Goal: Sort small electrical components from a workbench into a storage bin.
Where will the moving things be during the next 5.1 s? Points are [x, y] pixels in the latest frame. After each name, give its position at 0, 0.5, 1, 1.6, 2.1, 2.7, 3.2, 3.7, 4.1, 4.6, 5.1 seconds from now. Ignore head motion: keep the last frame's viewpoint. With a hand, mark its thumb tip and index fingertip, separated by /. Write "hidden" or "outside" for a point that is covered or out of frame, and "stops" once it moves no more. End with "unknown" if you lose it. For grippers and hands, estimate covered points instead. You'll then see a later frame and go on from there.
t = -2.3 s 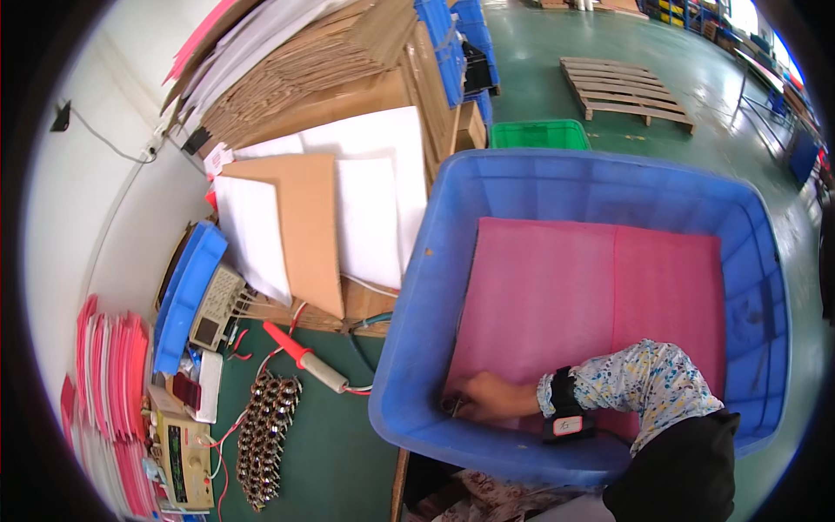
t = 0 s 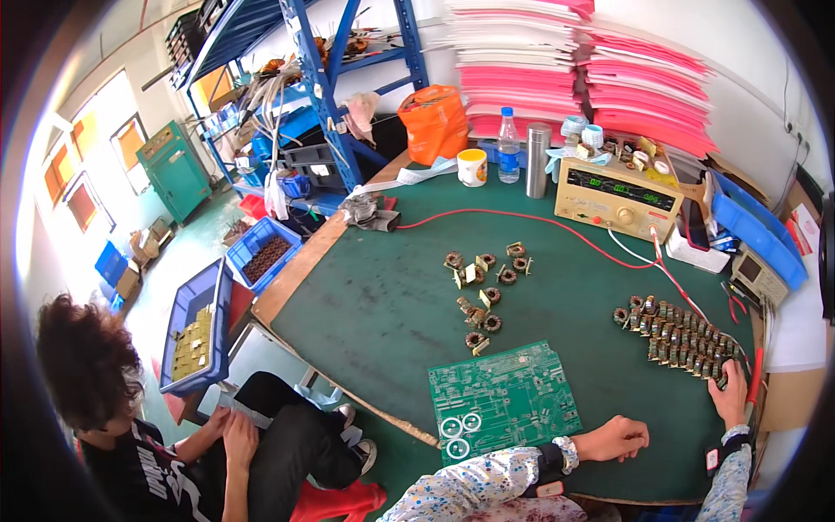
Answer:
handful of toroidal coils: [722, 371] [720, 414] hidden hidden hidden hidden hidden hidden hidden hidden hidden
left hand: [642, 440]/[641, 445] [628, 435]/[631, 439] [621, 428]/[622, 433] [618, 450]/[617, 452] [614, 462]/[615, 454] [606, 459]/[607, 443] [608, 463]/[613, 448] [617, 468]/[622, 453] stops
right hand: [713, 384]/[725, 371] [738, 391]/[720, 394] [787, 421]/[766, 427] outside outside/[706, 519] [684, 510]/[699, 504] [678, 517]/[696, 504] [678, 515]/[695, 504] outside/[713, 521] outside [694, 518]/[699, 511]

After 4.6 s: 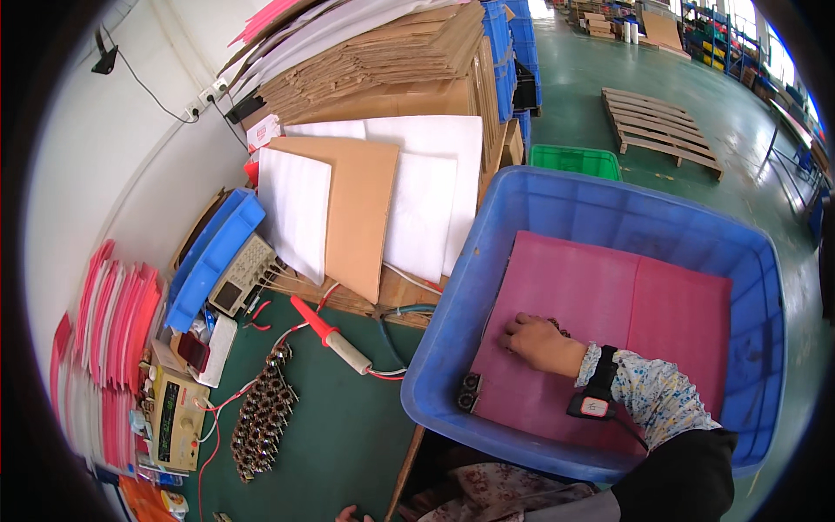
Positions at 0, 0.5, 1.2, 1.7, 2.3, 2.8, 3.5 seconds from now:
toroidal coil: hidden hidden hidden [521, 319] [489, 341] [484, 346] [484, 346]
right hand: [519, 351]/[508, 340] [493, 362]/[485, 356] [497, 369]/[489, 349] [525, 324]/[523, 315] [508, 345]/[496, 329] [528, 322]/[508, 313] [512, 318]/[504, 312]

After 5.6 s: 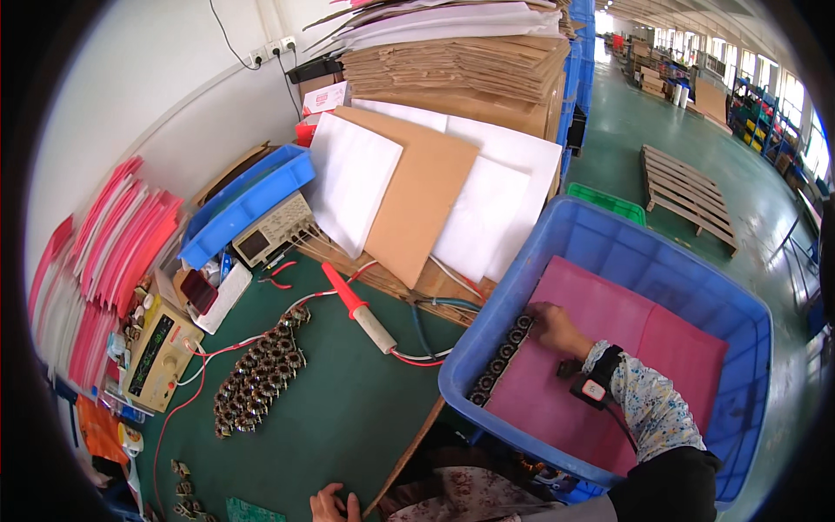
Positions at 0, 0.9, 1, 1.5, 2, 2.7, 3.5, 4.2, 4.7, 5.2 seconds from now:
toroidal coil: hidden hidden hidden hidden hidden [579, 362] [556, 285] hidden hidden hidden
pink foam sheet: [684, 365] [684, 365] [684, 365] [684, 365] [684, 365] [684, 365] [684, 365] [684, 365] [681, 392] [673, 381]
left hand: [354, 496]/[340, 486] [350, 496]/[337, 487] [351, 495]/[338, 486] [350, 496]/[337, 487] [351, 496]/[339, 486] [352, 495]/[341, 488] [355, 496]/[344, 487] [363, 492]/[352, 483] [358, 507]/[352, 495] outside
right hand: [536, 332]/[528, 312] [524, 350]/[534, 308] [522, 355]/[533, 307] [552, 362]/[548, 320] [542, 306]/[532, 299] [549, 308]/[544, 294] [551, 288]/[555, 280] [568, 274]/[559, 271] [670, 316]/[670, 296] [674, 349]/[674, 329]

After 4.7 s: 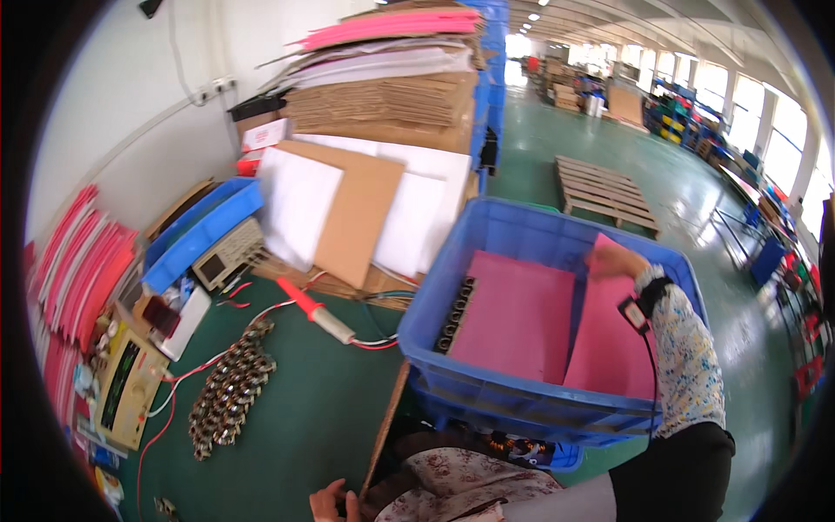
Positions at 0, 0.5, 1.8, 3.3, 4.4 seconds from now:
left hand: [350, 495]/[340, 484] outside/[344, 520] outside outside outside
right hand: [589, 281]/[586, 266] [606, 316]/[601, 299] [362, 385]/[357, 382] [561, 346]/[558, 341] [565, 330]/[567, 331]

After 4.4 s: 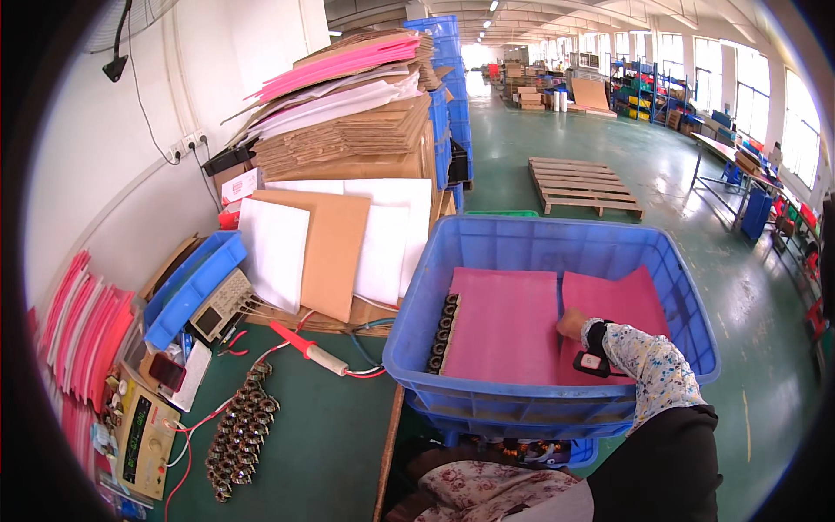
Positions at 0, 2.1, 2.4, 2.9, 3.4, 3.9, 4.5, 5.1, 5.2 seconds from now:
handful of toroidal coils: hidden hidden hidden [247, 416] [260, 425] [264, 408] [273, 403] [260, 466] [257, 466]
left hand: outside outside outside [351, 495]/[351, 485] [356, 482]/[358, 476] [350, 471]/[356, 472] [349, 458]/[357, 462] [344, 483]/[346, 475] [341, 482]/[345, 474]
right hand: [561, 327]/[562, 327] [536, 336]/[534, 316] [527, 303]/[526, 300] [305, 429]/[275, 417] [283, 432]/[250, 409] [270, 410]/[257, 397] [292, 402]/[262, 388] [252, 432]/[242, 448] [246, 427]/[233, 444]

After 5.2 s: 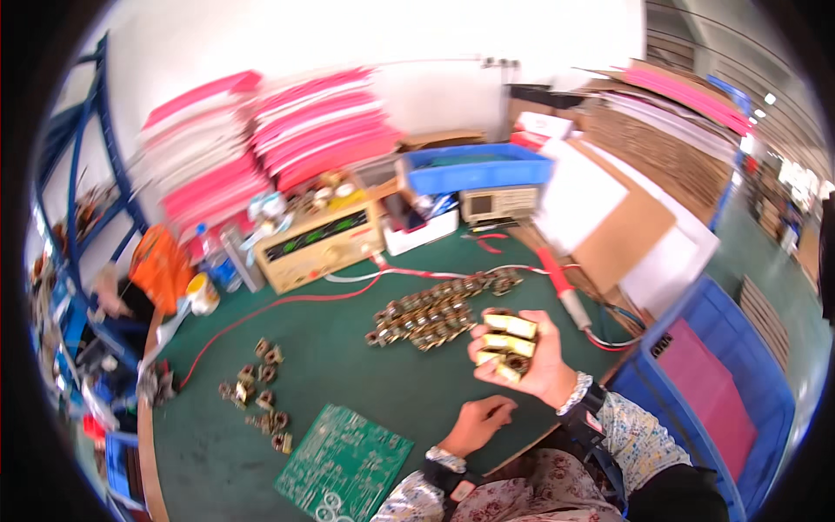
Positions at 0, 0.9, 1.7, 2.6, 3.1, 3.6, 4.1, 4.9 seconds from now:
handful of toroidal coils: [506, 346] [684, 369] [660, 400] stops
toroidal coil: hidden hidden [678, 378] [676, 340] stops
toroidal coil: hidden hidden [660, 382] [660, 382] [664, 375] [678, 334] [672, 336] [683, 329]
toroidal coil: hidden hidden [654, 391] [654, 391] [654, 391] [654, 391] [654, 391] [639, 407]
left hand: [509, 407]/[514, 404] [490, 403]/[494, 405] unknown
right hand: [524, 310]/[495, 313] [673, 380]/[669, 377] [670, 387]/[672, 383] [673, 345]/[673, 339] [661, 386]/[658, 373] [675, 340]/[683, 333] [674, 351]/[676, 338] [641, 399]/[644, 383]

